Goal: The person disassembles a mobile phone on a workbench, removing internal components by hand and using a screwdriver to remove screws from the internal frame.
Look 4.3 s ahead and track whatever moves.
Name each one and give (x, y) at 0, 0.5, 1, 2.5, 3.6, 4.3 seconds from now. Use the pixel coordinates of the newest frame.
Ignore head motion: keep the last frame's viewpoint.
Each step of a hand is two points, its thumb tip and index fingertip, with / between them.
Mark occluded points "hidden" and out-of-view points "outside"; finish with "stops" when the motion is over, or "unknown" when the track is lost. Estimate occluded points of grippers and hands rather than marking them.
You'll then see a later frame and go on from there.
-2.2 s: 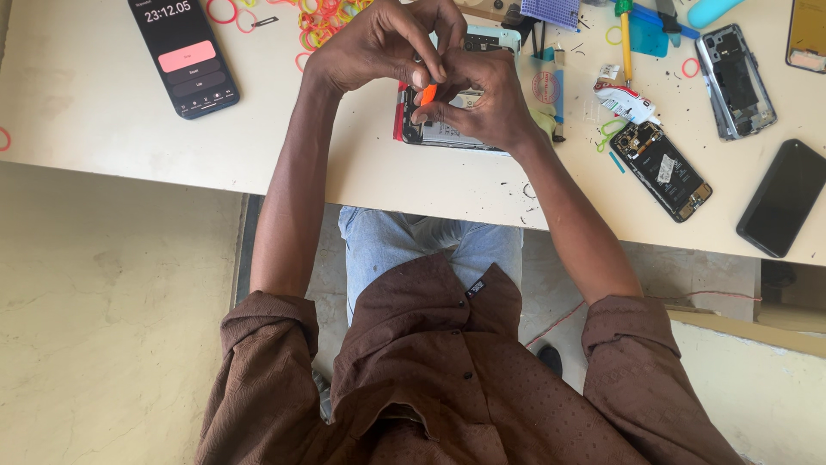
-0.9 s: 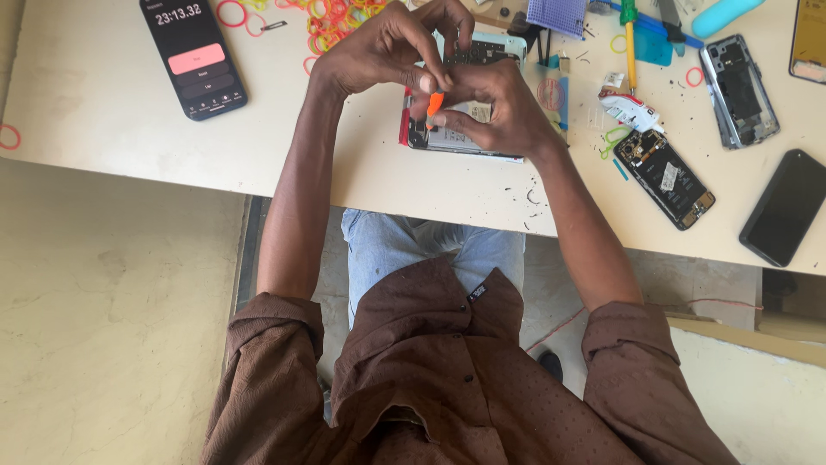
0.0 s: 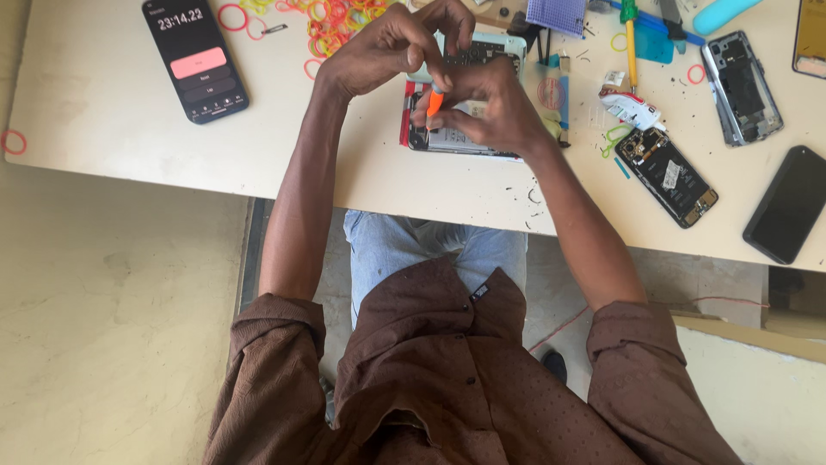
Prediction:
orange precision screwdriver: (435, 103) (434, 104) (431, 101) (436, 104) (435, 102) (499, 48)
left hand: (413, 72)/(442, 81) (434, 66)/(412, 80) (435, 61)/(412, 73) (428, 63)/(435, 82) (427, 66)/(439, 81) (436, 35)/(438, 17)
right hand: (429, 125)/(429, 105) (425, 128)/(424, 110) (423, 123)/(431, 93) (424, 128)/(431, 108) (422, 125)/(440, 98) (474, 56)/(472, 48)

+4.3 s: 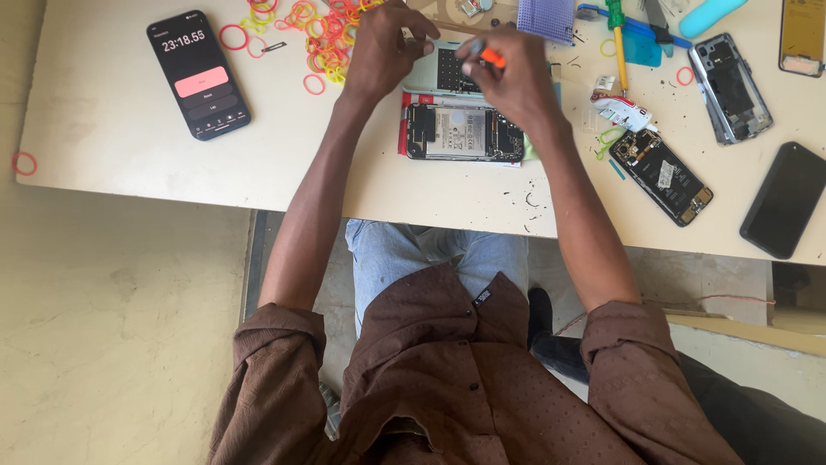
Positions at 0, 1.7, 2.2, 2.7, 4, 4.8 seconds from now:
orange precision screwdriver: (492, 57) (457, 106) (459, 116) (460, 119) (450, 64) (444, 73)
right hand: (467, 65)/(464, 57) (430, 130)/(424, 116) (437, 130)/(425, 121) (445, 131)/(429, 125) (437, 76)/(444, 37) (434, 86)/(442, 62)

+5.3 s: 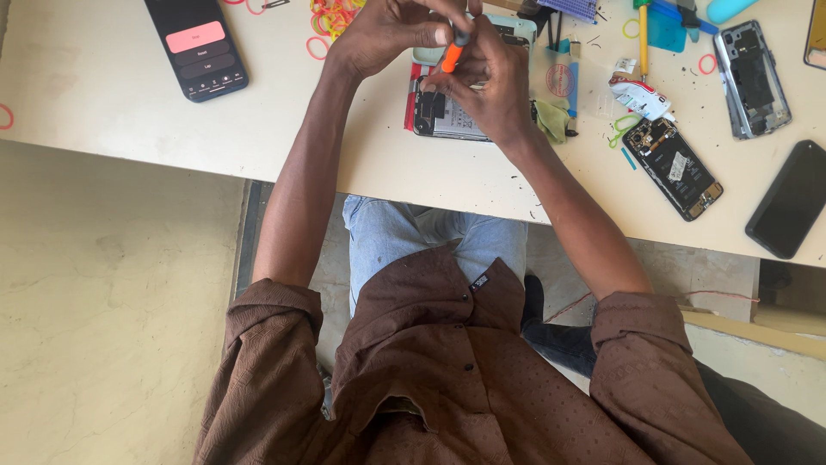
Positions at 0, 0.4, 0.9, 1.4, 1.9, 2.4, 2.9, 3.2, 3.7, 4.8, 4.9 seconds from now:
left hand: (451, 39)/(459, 27) (447, 29)/(449, 20) (441, 24)/(443, 15) (440, 31)/(441, 17) (438, 29)/(439, 14) (439, 33)/(442, 23) (444, 36)/(446, 27) (442, 34)/(445, 24) stops
right hand: (429, 70)/(450, 27) (438, 76)/(438, 49) (433, 69)/(450, 28) (432, 75)/(452, 30) (442, 72)/(448, 35) (426, 71)/(458, 24) (437, 77)/(453, 31) (438, 75)/(454, 34) (432, 76)/(459, 26) (441, 70)/(470, 19) (432, 68)/(473, 14)

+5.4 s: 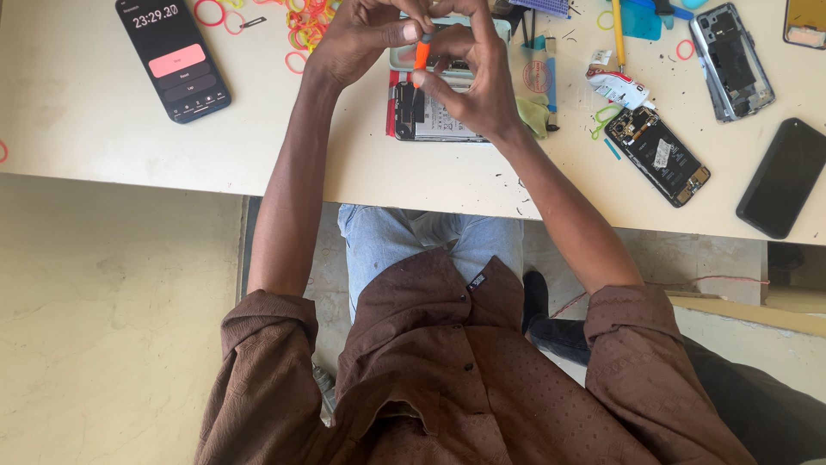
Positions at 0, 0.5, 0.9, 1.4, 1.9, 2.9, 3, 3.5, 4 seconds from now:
orange precision screwdriver: (422, 56) (443, 32) (456, 20) (515, 22) (498, 18) (458, 41) (454, 46) (440, 73) (441, 75)
smartphone showing a stopwatch: (174, 56) (151, 53) (135, 51) (75, 71) stops
right hand: (411, 75)/(442, 22) (427, 53)/(457, 6) (441, 37)/(463, 3) outside/(515, 0) (472, 28)/(470, 13) (452, 60)/(462, 52) (442, 64)/(450, 57) (413, 91)/(417, 74) (422, 84)/(417, 73)

